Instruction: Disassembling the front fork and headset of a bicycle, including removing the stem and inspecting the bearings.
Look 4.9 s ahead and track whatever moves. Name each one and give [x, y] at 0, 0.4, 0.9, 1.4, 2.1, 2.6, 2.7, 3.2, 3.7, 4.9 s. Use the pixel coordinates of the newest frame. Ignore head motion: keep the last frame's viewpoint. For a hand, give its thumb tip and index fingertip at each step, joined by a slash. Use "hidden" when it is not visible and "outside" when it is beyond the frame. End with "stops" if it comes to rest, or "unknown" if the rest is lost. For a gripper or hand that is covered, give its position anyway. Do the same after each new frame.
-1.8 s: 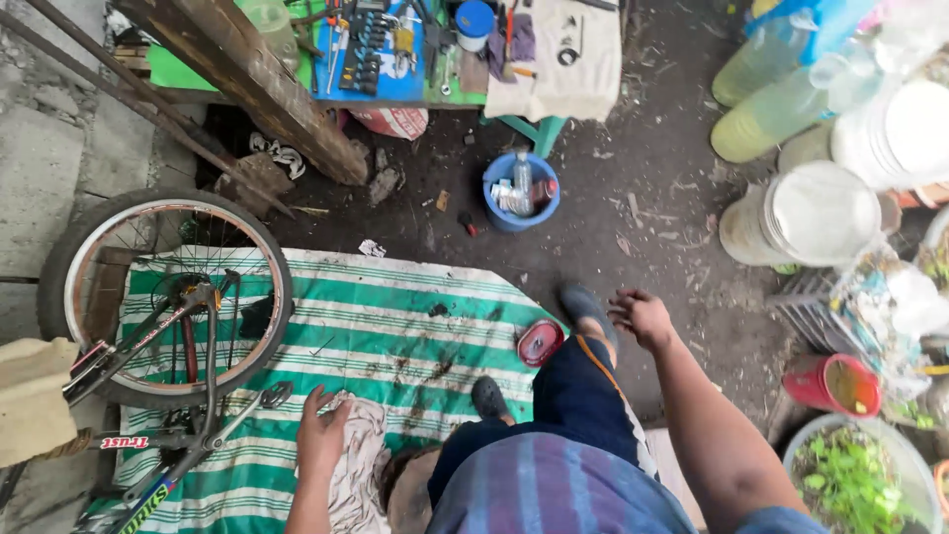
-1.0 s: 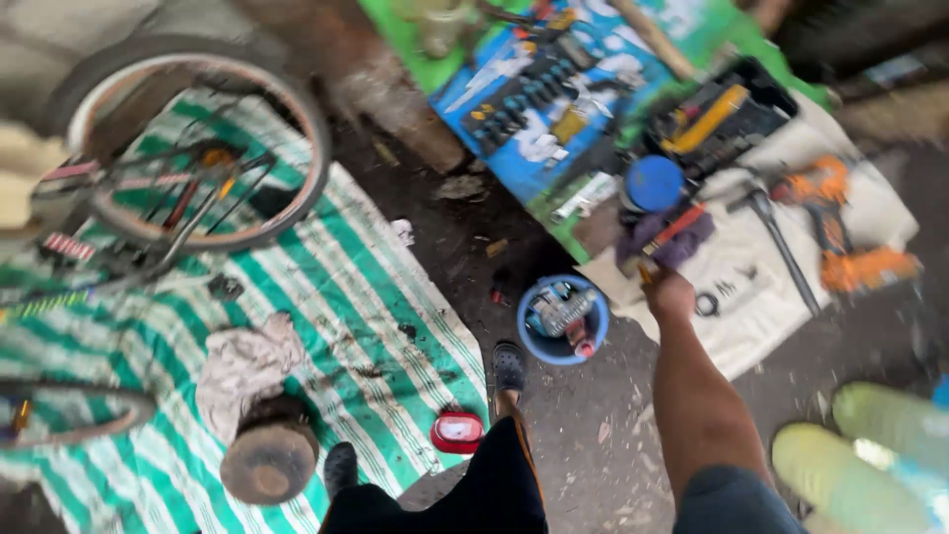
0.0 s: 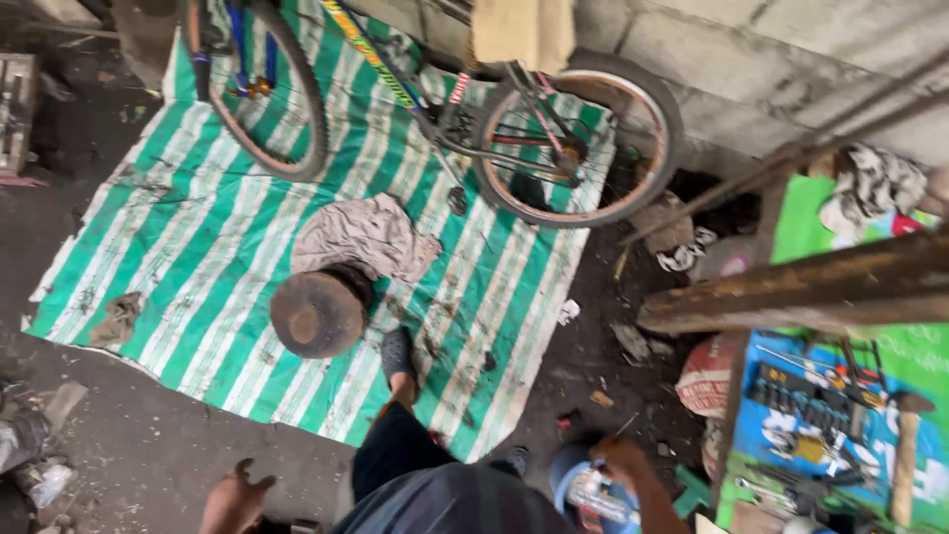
small yellow-handled screwdriver: [612, 438] hidden hidden hidden outside outside outside outside outside outside
left hand: [276, 474]/[250, 457] [234, 334]/[217, 329] [261, 247]/[243, 249] [262, 105]/[254, 106] outside outside outside outside stops
right hand: [593, 469]/[587, 464] [541, 344]/[540, 347] [533, 256]/[534, 267] [470, 83]/[470, 90] outside outside outside outside outside outside

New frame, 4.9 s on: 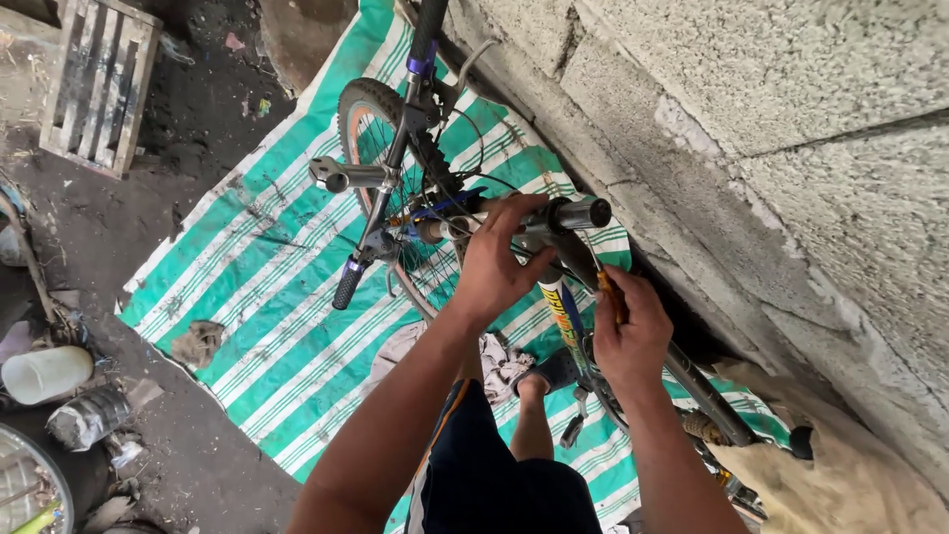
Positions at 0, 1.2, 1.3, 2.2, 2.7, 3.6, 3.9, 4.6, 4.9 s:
small yellow-handled screwdriver: [602, 277] [573, 269] [573, 269] [577, 272] [573, 259] [573, 261] [575, 262] [610, 254] hidden
left hand: [552, 250]/[544, 196] [548, 237]/[545, 192] stops
right hand: [606, 289]/[609, 264] [579, 285]/[579, 260] [578, 287]/[578, 261] [579, 289]/[583, 266] [577, 275]/[576, 250] [576, 279]/[576, 255] [577, 279]/[578, 255] [645, 277]/[624, 263] [625, 246]/[607, 255]

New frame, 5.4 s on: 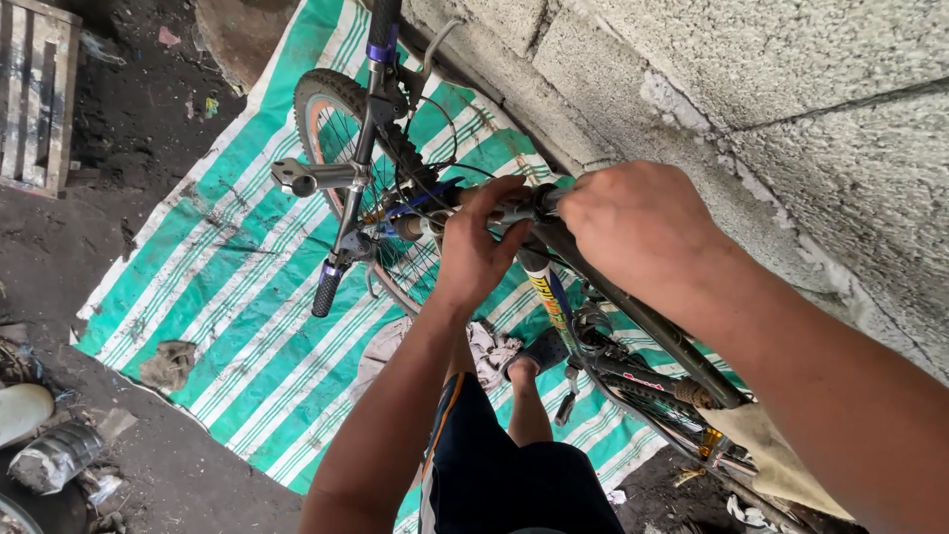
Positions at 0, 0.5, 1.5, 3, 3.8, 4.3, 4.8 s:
small yellow-handled screwdriver: hidden hidden hidden [592, 214] [608, 213] [658, 224] [806, 381]
caged ball bearing ring: hidden hidden hidden [547, 203] [555, 203] [591, 194] [704, 310]
left hand: [528, 221]/[520, 174] [530, 220]/[522, 173] [529, 223]/[521, 178] [549, 233]/[570, 154] [568, 230]/[585, 156] [588, 224]/[612, 148] [698, 346]/[708, 226]
right hand: [597, 201]/[599, 236] [597, 216]/[596, 238] [606, 210]/[604, 230] [613, 221]/[602, 224] [644, 226]/[618, 224] [687, 236]/[663, 230] [824, 407]/[839, 387]

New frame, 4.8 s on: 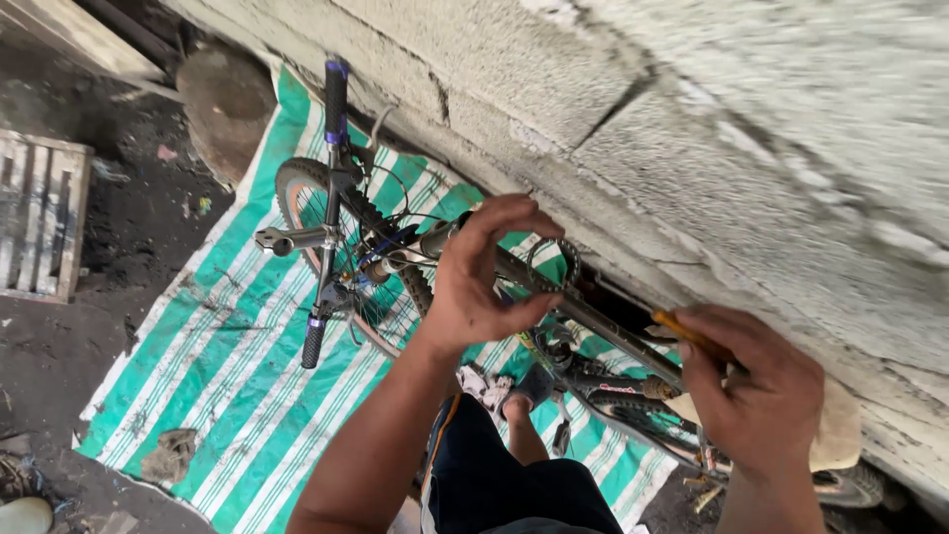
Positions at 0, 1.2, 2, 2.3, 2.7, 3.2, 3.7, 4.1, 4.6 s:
small yellow-handled screwdriver: [667, 320] outside outside outside outside outside outside outside outside
caged ball bearing ring: [552, 266] outside outside outside outside outside outside outside outside
left hand: [562, 296]/[532, 206] outside outside outside outside outside outside outside outside
right hand: [684, 338]/[688, 319] outside outside outside outside outside outside outside outside

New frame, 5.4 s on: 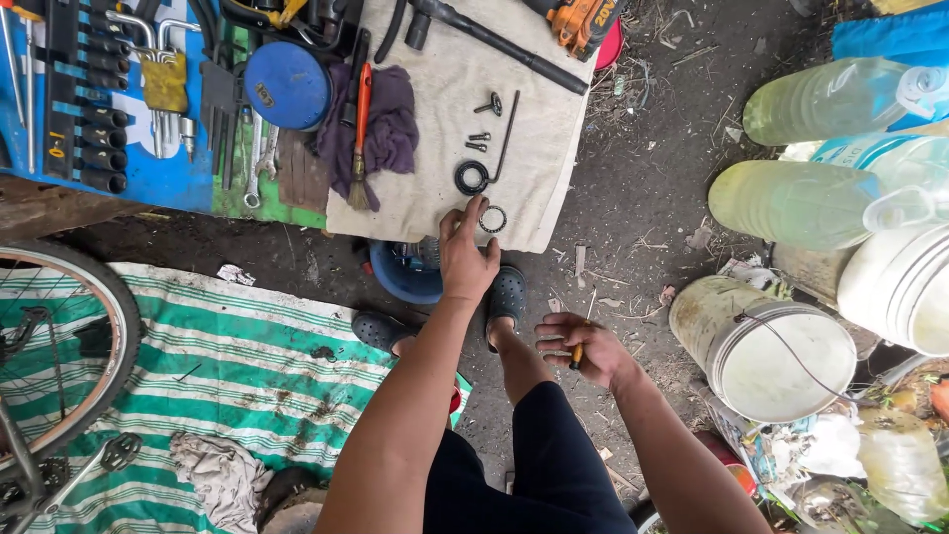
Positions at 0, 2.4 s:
small yellow-handled screwdriver: [580, 346] [385, 361]
left hand: [494, 240]/[480, 193] outside
right hand: [566, 346]/[544, 319] [371, 361]/[367, 360]

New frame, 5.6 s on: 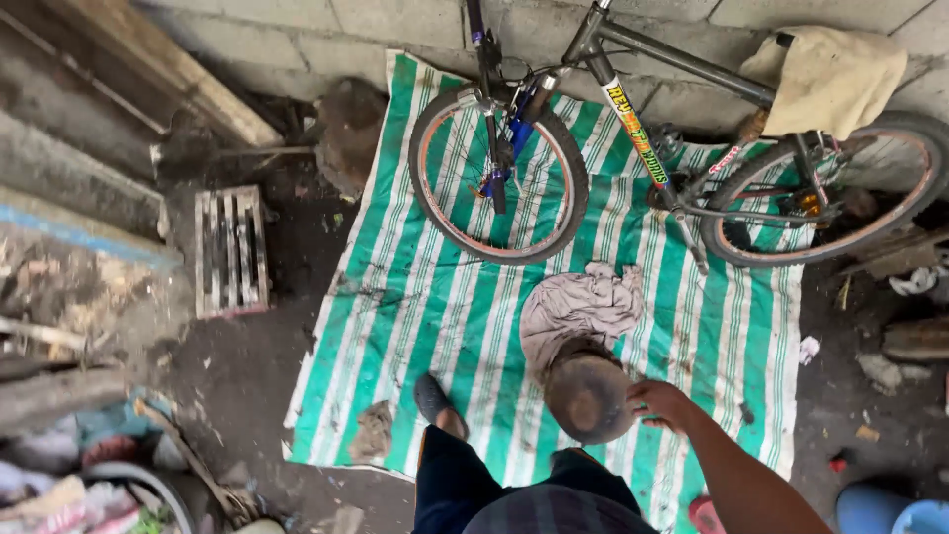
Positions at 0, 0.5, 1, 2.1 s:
small yellow-handled screwdriver: [641, 412] [567, 347] hidden hidden
right hand: [631, 387]/[625, 386] [564, 320]/[555, 317] [525, 277]/[523, 267] [461, 161]/[457, 155]

